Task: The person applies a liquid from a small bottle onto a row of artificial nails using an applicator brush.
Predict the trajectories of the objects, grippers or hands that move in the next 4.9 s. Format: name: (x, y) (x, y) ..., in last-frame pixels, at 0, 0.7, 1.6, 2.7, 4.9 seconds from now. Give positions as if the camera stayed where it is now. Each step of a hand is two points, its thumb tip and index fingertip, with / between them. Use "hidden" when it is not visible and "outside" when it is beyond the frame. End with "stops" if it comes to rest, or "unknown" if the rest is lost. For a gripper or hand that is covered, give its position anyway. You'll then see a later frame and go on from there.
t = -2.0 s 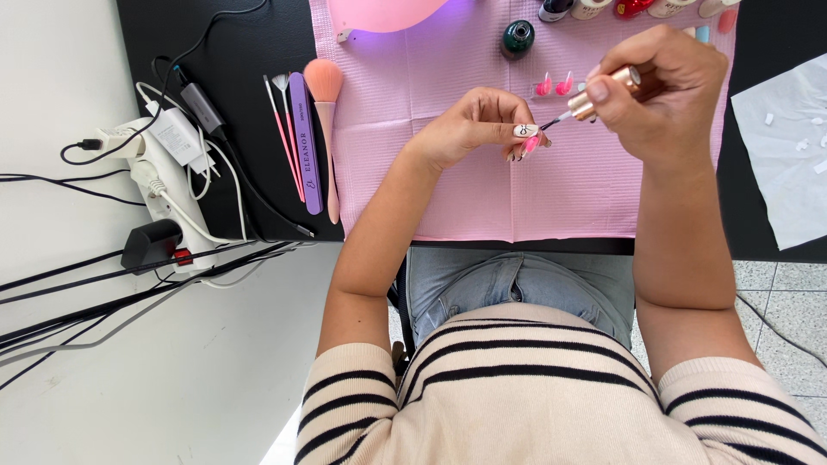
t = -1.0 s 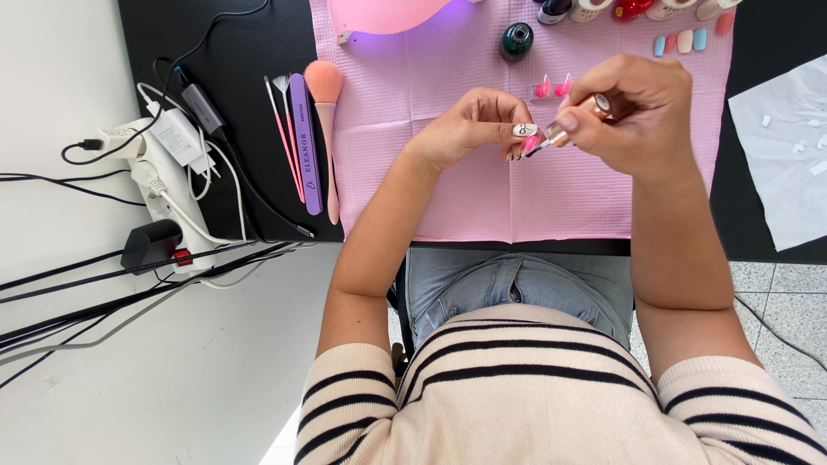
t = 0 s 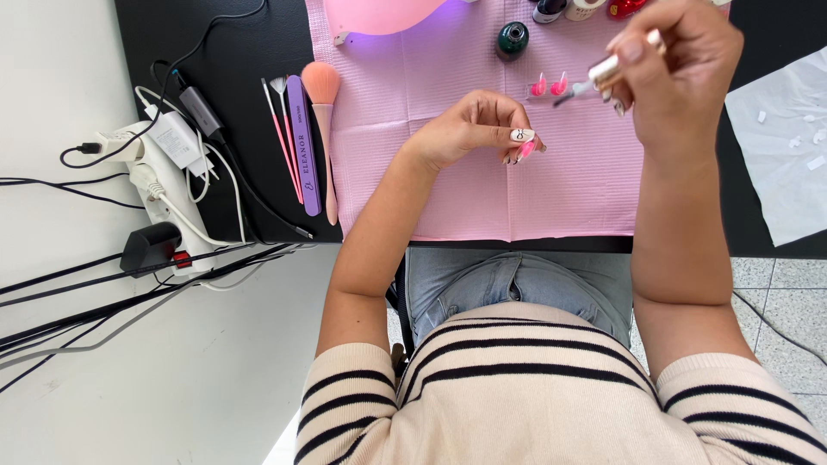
rose-gold capped applicator brush: (618, 65) outside (526, 12) (521, 20) hidden
artificial nail on pink holder: (527, 149) (533, 152) (535, 146) (528, 128) (528, 126)
left hand: (524, 138)/(522, 149) (528, 143)/(527, 153) (530, 136)/(527, 146) (522, 118)/(519, 128) (522, 119)/(518, 128)
right hand: (613, 38)/(613, 46) outside/(547, 14) (501, 23)/(536, 19) (521, 21)/(573, 37) unknown

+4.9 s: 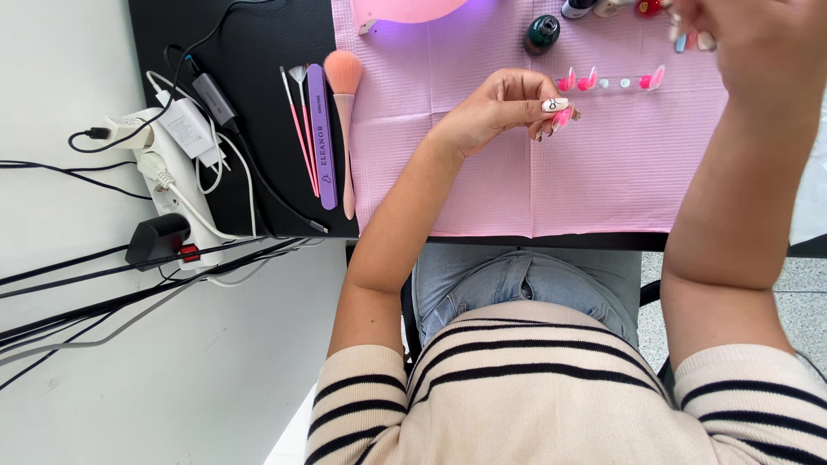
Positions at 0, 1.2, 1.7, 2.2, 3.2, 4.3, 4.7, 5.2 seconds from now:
rose-gold capped applicator brush: hidden (620, 87) (647, 71) (622, 87) (634, 83) (621, 94) (628, 98) (632, 84)

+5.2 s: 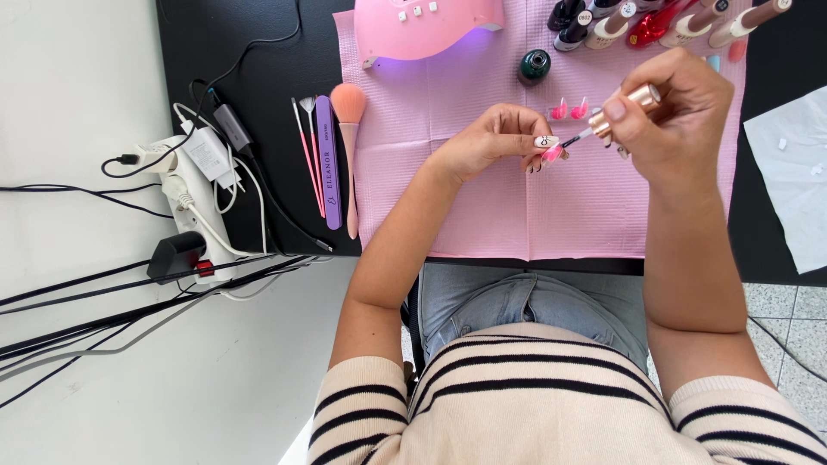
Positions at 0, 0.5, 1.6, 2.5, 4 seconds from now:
rose-gold capped applicator brush: (618, 112) (624, 102) (615, 108) (583, 135) (616, 32)
artificial nail on pink holder: (553, 152) (554, 149) (553, 153) (548, 153) (544, 182)
left hand: (546, 146)/(545, 158) (544, 144)/(543, 154) (543, 145)/(540, 154) (543, 142)/(539, 153) (543, 175)/(541, 178)
right hand: (602, 92)/(621, 96) (607, 82)/(624, 87) (592, 93)/(611, 97) (563, 124)/(583, 122) (609, 26)/(625, 31)

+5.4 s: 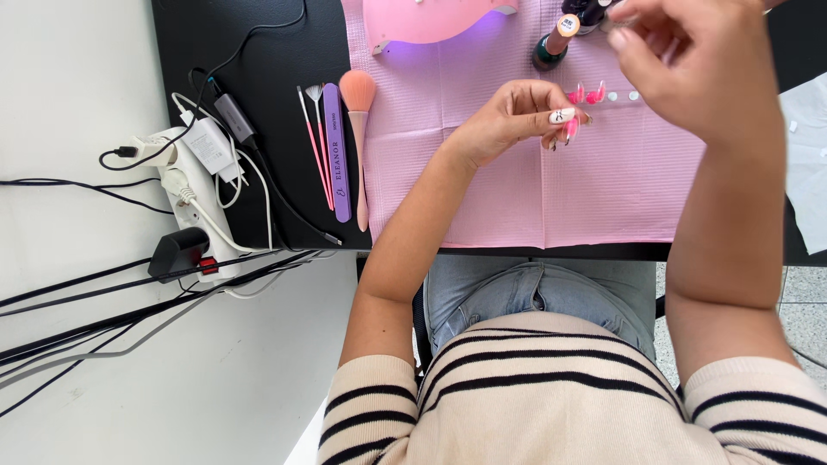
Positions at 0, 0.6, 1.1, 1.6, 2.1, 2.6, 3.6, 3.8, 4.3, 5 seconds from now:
artificial nail on pink holder: (572, 127) (575, 116) (611, 98) (644, 97) (641, 99) (627, 103) stops
artificial nail on pink holder: hidden hidden (658, 98) (658, 98) (658, 98) (656, 97) (652, 103) (666, 100) (692, 99) (542, 103)
left hand: (565, 122)/(567, 129) (559, 113)/(566, 118) (547, 101)/(575, 113) (514, 72)/(529, 109) (511, 72)/(527, 103) (557, 113)/(531, 116) (551, 112)/(549, 101) (549, 112)/(548, 101) (545, 115)/(546, 101) (527, 105)/(545, 93)
right hand: (607, 47)/(613, 39) (566, 117)/(576, 94) (596, 105)/(609, 85) (636, 101)/(649, 86) (629, 109)/(645, 89) (646, 114)/(664, 86) (643, 110)/(655, 94) (659, 108)/(670, 94) (659, 99)/(682, 88) (535, 102)/(543, 84)

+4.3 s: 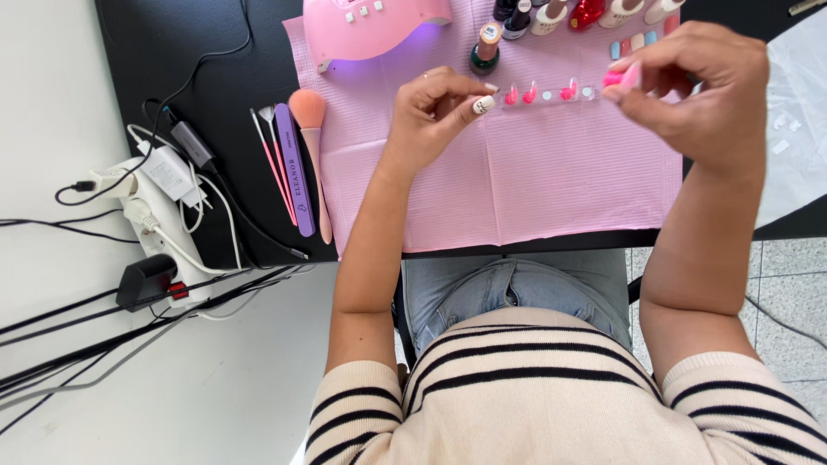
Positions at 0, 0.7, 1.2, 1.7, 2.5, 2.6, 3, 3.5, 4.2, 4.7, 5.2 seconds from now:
rose-gold capped applicator brush: (488, 41) (488, 41) (488, 41) (495, 30) (507, 24) (515, 12) outside (538, 50) (544, 43) (543, 43) (547, 38)
artificial nail on pink holder: (623, 79) (483, 95) (433, 41) (451, 46) (452, 46) (452, 46) (471, 57) (490, 89) stops
left hand: (491, 106)/(490, 93) (472, 98)/(488, 85) (429, 53)/(445, 48) (441, 54)/(458, 48) (443, 54)/(460, 46) (443, 55)/(460, 49) (456, 62)/(471, 64) (480, 89)/(486, 99) stops
right hand: (595, 81)/(615, 69) (476, 94)/(481, 76) (487, 53)/(499, 13) (483, 41)/(494, 30) (494, 27)/(499, 13) (496, 25)/(502, 11) outside (542, 40)/(534, 30) (543, 30)/(538, 24) (539, 32)/(535, 25) (545, 26)/(539, 22)

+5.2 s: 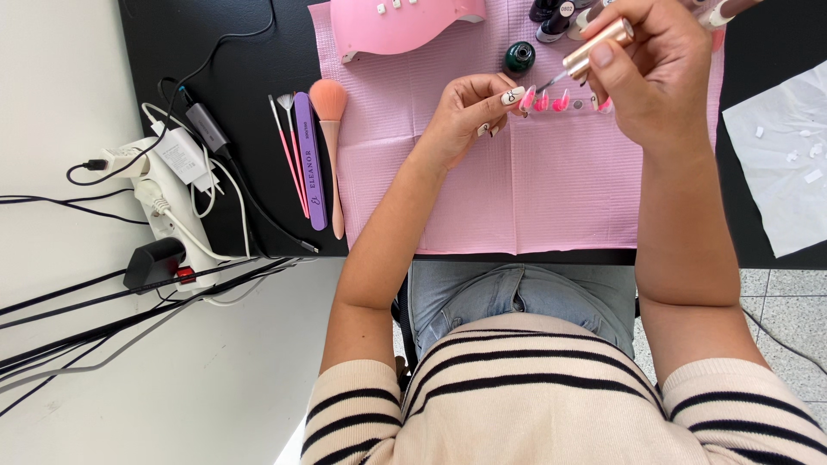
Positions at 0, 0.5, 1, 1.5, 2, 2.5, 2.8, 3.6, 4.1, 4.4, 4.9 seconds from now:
rose-gold capped applicator brush: (593, 53) (595, 52) (591, 53) (589, 53) (593, 51) (595, 54) (570, 76) (578, 80) (588, 75) (590, 64) (605, 63)
right hand: (592, 41)/(585, 34) (591, 41)/(586, 34) (587, 44)/(583, 37) (585, 46)/(581, 38) (589, 43)/(585, 36) (588, 42)/(585, 37) (565, 60)/(569, 55) (570, 63)/(576, 60) (579, 58)/(585, 55) (579, 51)/(590, 51) (600, 33)/(608, 30)

